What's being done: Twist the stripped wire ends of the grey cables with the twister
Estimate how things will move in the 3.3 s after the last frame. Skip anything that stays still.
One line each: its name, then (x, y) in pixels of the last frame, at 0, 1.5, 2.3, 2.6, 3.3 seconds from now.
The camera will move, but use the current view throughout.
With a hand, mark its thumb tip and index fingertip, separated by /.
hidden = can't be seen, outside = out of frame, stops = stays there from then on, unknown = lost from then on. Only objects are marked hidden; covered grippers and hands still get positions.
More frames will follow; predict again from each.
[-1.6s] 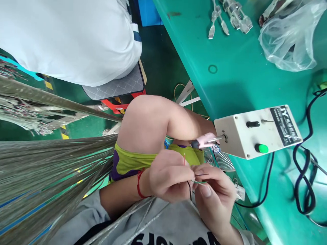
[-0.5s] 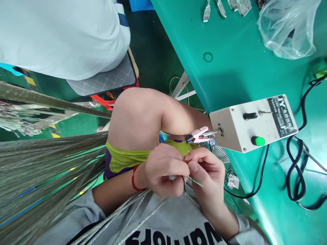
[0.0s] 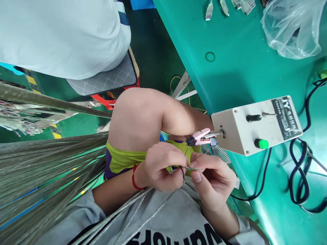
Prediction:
grey cable with stripped wire ends: (183, 168) (169, 145) (171, 146) (170, 144) (165, 149)
left hand: (184, 167)/(186, 171) (181, 145)/(176, 146) (178, 145)/(178, 146) (178, 144)/(176, 146) (174, 149)/(171, 148)
right hand: (188, 170)/(189, 169) (212, 132)/(193, 129) (248, 182)/(238, 155) (278, 151)/(266, 135) (181, 151)/(176, 136)

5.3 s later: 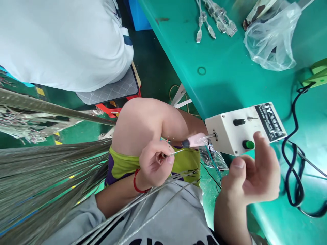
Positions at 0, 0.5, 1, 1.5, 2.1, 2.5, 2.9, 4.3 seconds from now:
grey cable with stripped wire ends: (165, 155) (170, 161) (174, 165) (178, 168) (164, 151) (167, 145) (168, 147) (166, 148)
left hand: (173, 155)/(171, 156) (178, 163)/(176, 163) (181, 168)/(178, 168) (184, 170)/(182, 172) (173, 150)/(170, 151) (176, 147)/(175, 147) (179, 148)/(175, 149) (173, 148)/(172, 149)

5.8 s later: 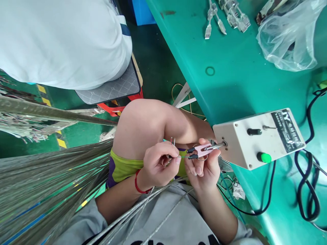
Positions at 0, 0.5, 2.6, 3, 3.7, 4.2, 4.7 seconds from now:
grey cable with stripped wire ends: (171, 157) (171, 156) (170, 155) (166, 156) (180, 174) (182, 174) (183, 175)
left hand: (181, 157)/(177, 160) (182, 155)/(177, 156) (180, 159)/(177, 160) (177, 160)/(175, 161) (183, 179)/(184, 182) (185, 179)/(185, 183) (184, 183)/(187, 183)
right hand: (217, 146)/(198, 142) (218, 147)/(199, 141) (252, 164)/(280, 149) unknown

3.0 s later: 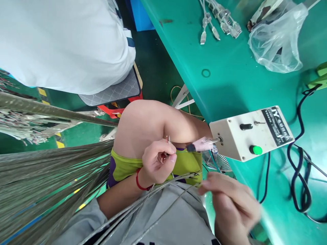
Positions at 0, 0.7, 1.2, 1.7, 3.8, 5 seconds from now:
grey cable with stripped wire ends: (166, 154) (179, 171) (181, 170) (182, 172) (200, 172) (196, 166)
left hand: (176, 155)/(174, 156) (182, 173)/(182, 175) (184, 172)/(184, 175) (183, 175)/(185, 176) (182, 184)/(179, 184) (179, 146)/(176, 152)

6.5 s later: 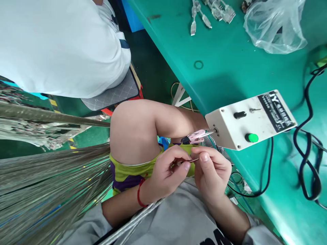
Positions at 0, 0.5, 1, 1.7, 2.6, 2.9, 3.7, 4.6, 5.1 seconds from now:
grey cable with stripped wire ends: (186, 161) (190, 160) (191, 163) (176, 155) (178, 157) (168, 152) (169, 148) stops
left hand: (189, 162)/(190, 164) (193, 161)/(192, 164) (194, 165)/(194, 163) (183, 159)/(180, 158) (185, 158)/(181, 158) (178, 151)/(173, 153) (178, 144)/(175, 148) (178, 147)/(176, 149) (176, 145)/(173, 149)
right hand: (200, 152)/(191, 151) (195, 161)/(192, 158) (203, 158)/(193, 160) (184, 155)/(184, 152) (188, 152)/(186, 152) (202, 139)/(189, 157) (202, 136)/(189, 131) unknown

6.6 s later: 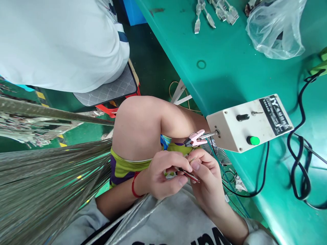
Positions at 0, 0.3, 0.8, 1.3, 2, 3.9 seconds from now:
grey cable with stripped wire ends: (182, 170) (179, 172) (163, 155) (164, 152) (164, 142) (158, 146)
left hand: (189, 180)/(190, 175) (190, 181)/(182, 177) (173, 161)/(169, 160) (174, 154)/(168, 157) (174, 141)/(168, 145) (166, 146)/(162, 149)
right hand: (192, 160)/(188, 164) (187, 162)/(184, 165) (197, 141)/(189, 155) (211, 139)/(190, 128) (210, 131)/(190, 132) unknown

